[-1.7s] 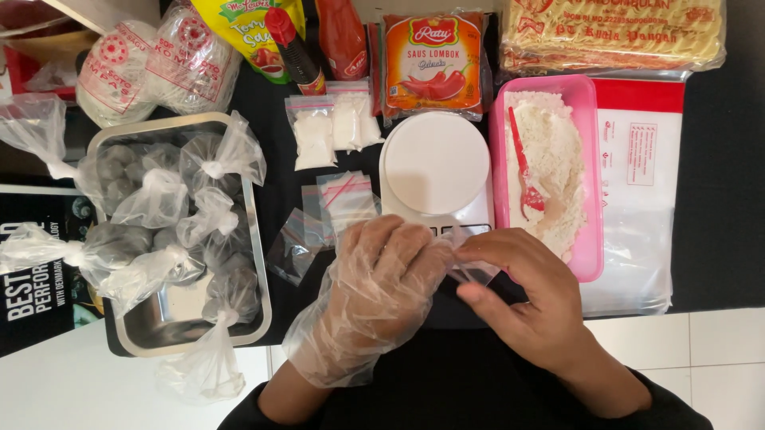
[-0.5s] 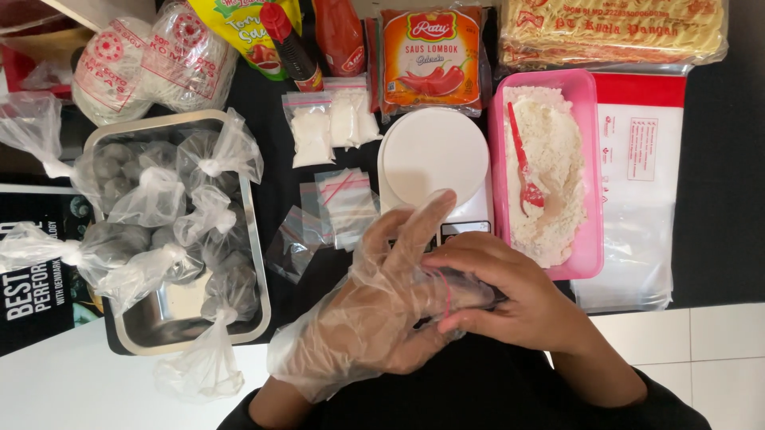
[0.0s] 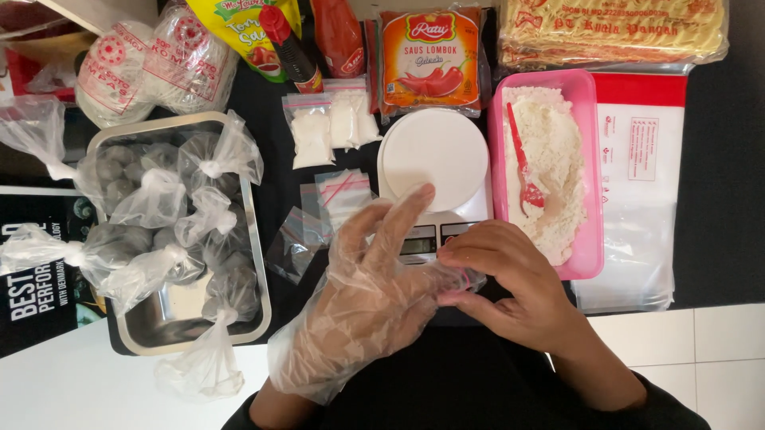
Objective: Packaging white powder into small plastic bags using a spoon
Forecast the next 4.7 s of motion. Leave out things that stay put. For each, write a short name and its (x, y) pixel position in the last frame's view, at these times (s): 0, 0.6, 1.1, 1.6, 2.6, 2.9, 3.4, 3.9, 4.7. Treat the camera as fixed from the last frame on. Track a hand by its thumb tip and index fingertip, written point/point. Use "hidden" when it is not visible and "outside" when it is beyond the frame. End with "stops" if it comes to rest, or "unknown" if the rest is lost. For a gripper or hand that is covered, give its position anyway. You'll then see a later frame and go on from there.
small clear zip bag: (461, 283) (463, 285) (457, 275) (527, 265) (586, 263) (595, 260) (599, 258) (602, 254) (616, 232)
left hand: (437, 289)/(451, 271) (442, 268)/(459, 265) (429, 258)/(447, 254) (493, 227)/(504, 198) (494, 98)/(496, 72) (495, 105)/(503, 87) (502, 113)/(504, 100) (531, 74)/(520, 72) (513, 152)/(516, 148)
right hand: (440, 301)/(443, 257) (453, 302)/(459, 259) (440, 304)/(458, 246) (505, 281)/(532, 246) (566, 266)/(591, 235) (572, 266)/(602, 232) (575, 276)/(606, 232) (580, 268)/(613, 230) (600, 246)/(631, 204)

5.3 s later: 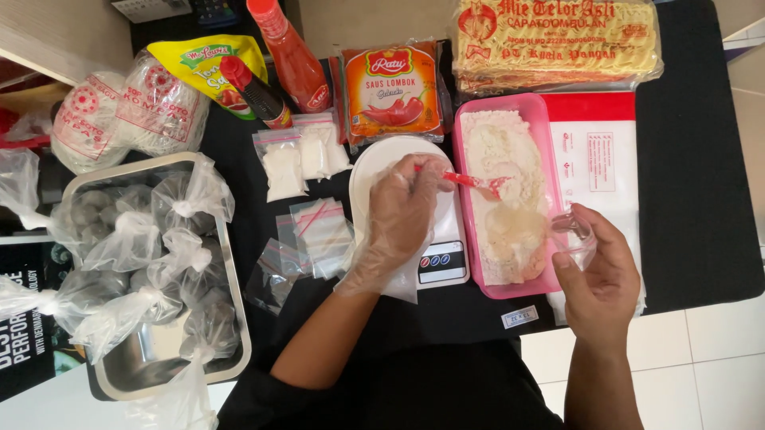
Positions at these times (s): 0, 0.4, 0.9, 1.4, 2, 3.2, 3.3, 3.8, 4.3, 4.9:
red plastic spoon: (461, 179) (459, 186) (454, 180) (463, 195) (489, 235) (478, 186) (474, 184) (461, 197) (462, 200) (452, 208)
small clear zip bag: (571, 240) (571, 239) (565, 236) (547, 241) (522, 245) (574, 236) (572, 236) (564, 235) (564, 236) (529, 242)
left hand: (434, 164)/(445, 172) (432, 168)/(442, 176) (418, 157)/(433, 169) (410, 158)/(427, 173) (460, 244)/(494, 233) (459, 170)/(467, 173) (449, 168)/(456, 173) (421, 178)/(435, 185) (421, 179)/(434, 186) (387, 174)/(404, 190)
right hand: (557, 252)/(581, 209) (571, 260)/(574, 205) (552, 250)/(570, 201) (523, 249)/(555, 202) (506, 251)/(537, 205) (558, 257)/(588, 207) (554, 258)/(588, 208) (548, 255)/(585, 207) (542, 256)/(582, 207) (503, 256)/(539, 207)

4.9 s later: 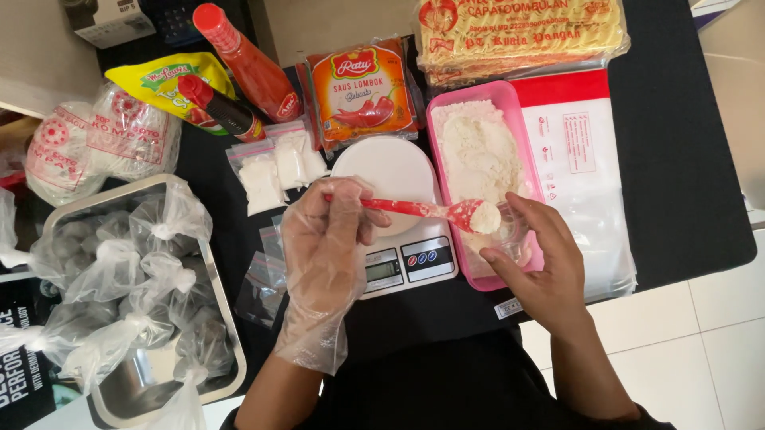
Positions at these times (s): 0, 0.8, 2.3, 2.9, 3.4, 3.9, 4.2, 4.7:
red plastic spoon: (421, 209) (441, 235) (441, 175) (432, 181) (429, 203) (452, 229) (469, 242) (436, 192)
small clear zip bag: (507, 234) (496, 237) (549, 226) (552, 225) (515, 232) (494, 240) (503, 243) (538, 238)
left hand: (351, 180)/(371, 195) (404, 240)/(420, 241) (412, 164)/(424, 168) (391, 170)/(406, 174) (359, 179)/(379, 186) (430, 223)/(440, 229) (439, 263)/(458, 250) (391, 200)/(400, 192)
right hand: (483, 249)/(514, 197) (478, 252)/(502, 203) (539, 244)/(561, 187) (540, 244)/(563, 189) (494, 246)/(530, 195) (474, 253)/(508, 206) (480, 252)/(509, 206) (523, 259)/(551, 208)

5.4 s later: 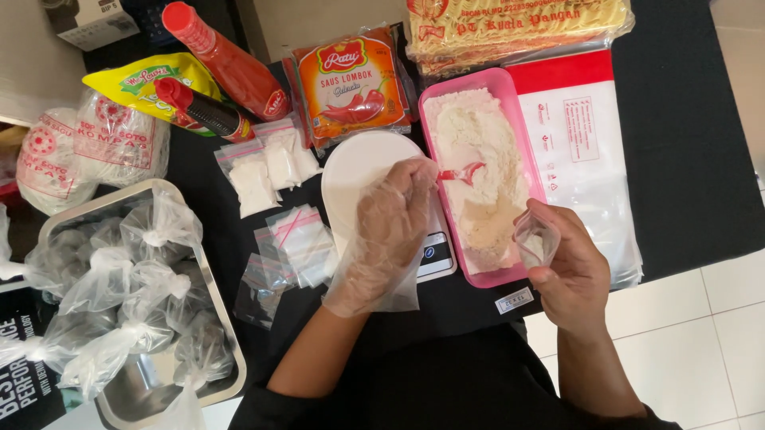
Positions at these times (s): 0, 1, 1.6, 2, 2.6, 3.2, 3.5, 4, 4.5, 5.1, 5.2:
red plastic spoon: (447, 176) (423, 186) (449, 195) (444, 194) (433, 195) (428, 226) (454, 249) (430, 210) (452, 209) (434, 206) (433, 206)
small clear zip bag: (534, 241) (534, 231) (549, 227) (553, 227) (546, 229) (501, 241) (497, 246) (543, 231) (565, 229) (552, 227) (551, 227)
left hand: (421, 167)/(435, 167) (374, 173)/(390, 180) (432, 190)/(437, 190) (402, 176)/(418, 187) (386, 178)/(401, 184) (363, 198)/(381, 212) (434, 261)/(442, 252) (374, 210)/(385, 207) (433, 192)/(444, 195) (389, 188)/(399, 202) (388, 190)/(403, 200)
right hand: (534, 270)/(540, 205) (519, 256)/(547, 200) (535, 248)/(565, 194) (538, 248)/(569, 194) (527, 249)/(558, 195) (479, 254)/(510, 202) (477, 260)/(510, 206) (524, 246)/(561, 200) (546, 247)/(584, 197) (531, 245)/(569, 196) (531, 243)/(569, 195)

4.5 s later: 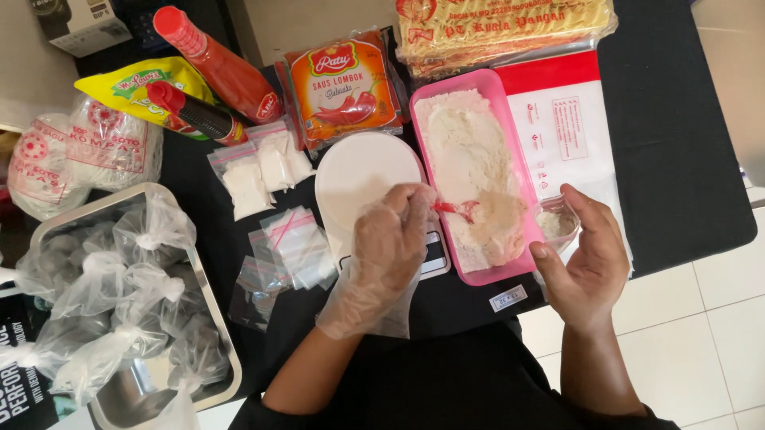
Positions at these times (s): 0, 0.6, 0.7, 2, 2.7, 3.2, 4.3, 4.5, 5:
red plastic spoon: (442, 207) (425, 204) (424, 204) (445, 229) (433, 220) (453, 200) (429, 207) (441, 213) (490, 232)
small clear zip bag: (553, 225) (541, 223) (540, 223) (487, 235) (522, 223) (560, 226) (510, 222) (498, 225) (499, 228)
left hand: (424, 190)/(435, 193) (380, 187)/(391, 201) (379, 188)/(395, 198) (433, 220)/(436, 226) (364, 250)/(390, 233) (440, 194)/(441, 195) (350, 183)/(373, 197) (400, 196)/(414, 209) (458, 255)/(487, 243)
right hand: (535, 243)/(571, 193) (521, 241)/(556, 192) (521, 239)/(557, 192) (467, 247)/(499, 200) (506, 241)/(543, 195) (536, 242)/(583, 194) (491, 237)/(529, 191) (480, 241)/(515, 197) (488, 243)/(510, 198)

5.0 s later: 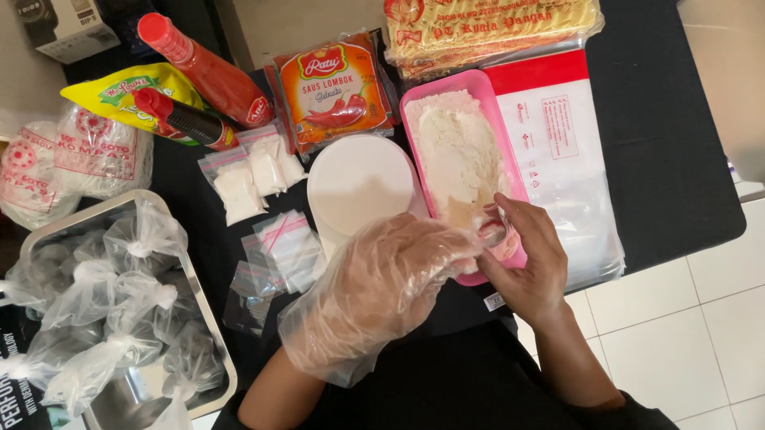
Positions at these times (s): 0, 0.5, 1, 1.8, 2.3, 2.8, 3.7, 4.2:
red plastic spoon: (480, 233) (424, 193) (428, 185) hidden hidden hidden (429, 183) (448, 192)
small clear zip bag: (491, 228) (495, 212) (502, 205) (477, 179) (471, 175) (482, 173) (503, 168) (530, 162)
left hand: (450, 256)/(478, 244) (391, 214)/(402, 206) (430, 186)/(431, 163) (472, 162)/(476, 164) (465, 162)/(473, 168) (464, 172)/(473, 163) (417, 170)/(381, 103) (448, 206)/(457, 201)
right hand: (481, 243)/(502, 198) (483, 229)/(541, 168) (489, 229)/(534, 188) (524, 175)/(498, 141) (520, 163)/(484, 150) (505, 146)/(499, 162) (546, 146)/(530, 170) (583, 135)/(555, 164)

